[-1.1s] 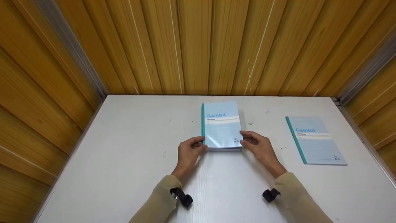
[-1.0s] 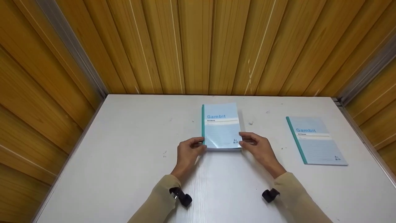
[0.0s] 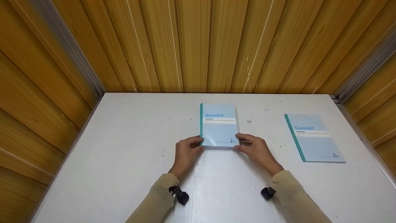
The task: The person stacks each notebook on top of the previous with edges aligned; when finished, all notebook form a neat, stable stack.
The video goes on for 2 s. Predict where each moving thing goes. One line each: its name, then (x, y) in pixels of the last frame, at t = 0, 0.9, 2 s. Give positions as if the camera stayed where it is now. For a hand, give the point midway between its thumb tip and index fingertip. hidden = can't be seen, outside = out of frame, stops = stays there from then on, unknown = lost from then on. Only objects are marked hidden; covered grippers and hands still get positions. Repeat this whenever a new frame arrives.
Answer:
right hand: (240, 144) (240, 144) (250, 146)

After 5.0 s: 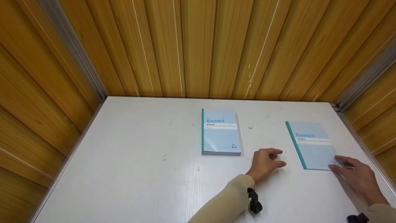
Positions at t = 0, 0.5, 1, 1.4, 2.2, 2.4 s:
light blue Gambit notebook: (314, 145) (308, 145) (305, 145) (300, 148) (297, 145) (293, 144)
right hand: (338, 162) (330, 165) (326, 166) (324, 166) (322, 164) (319, 165)

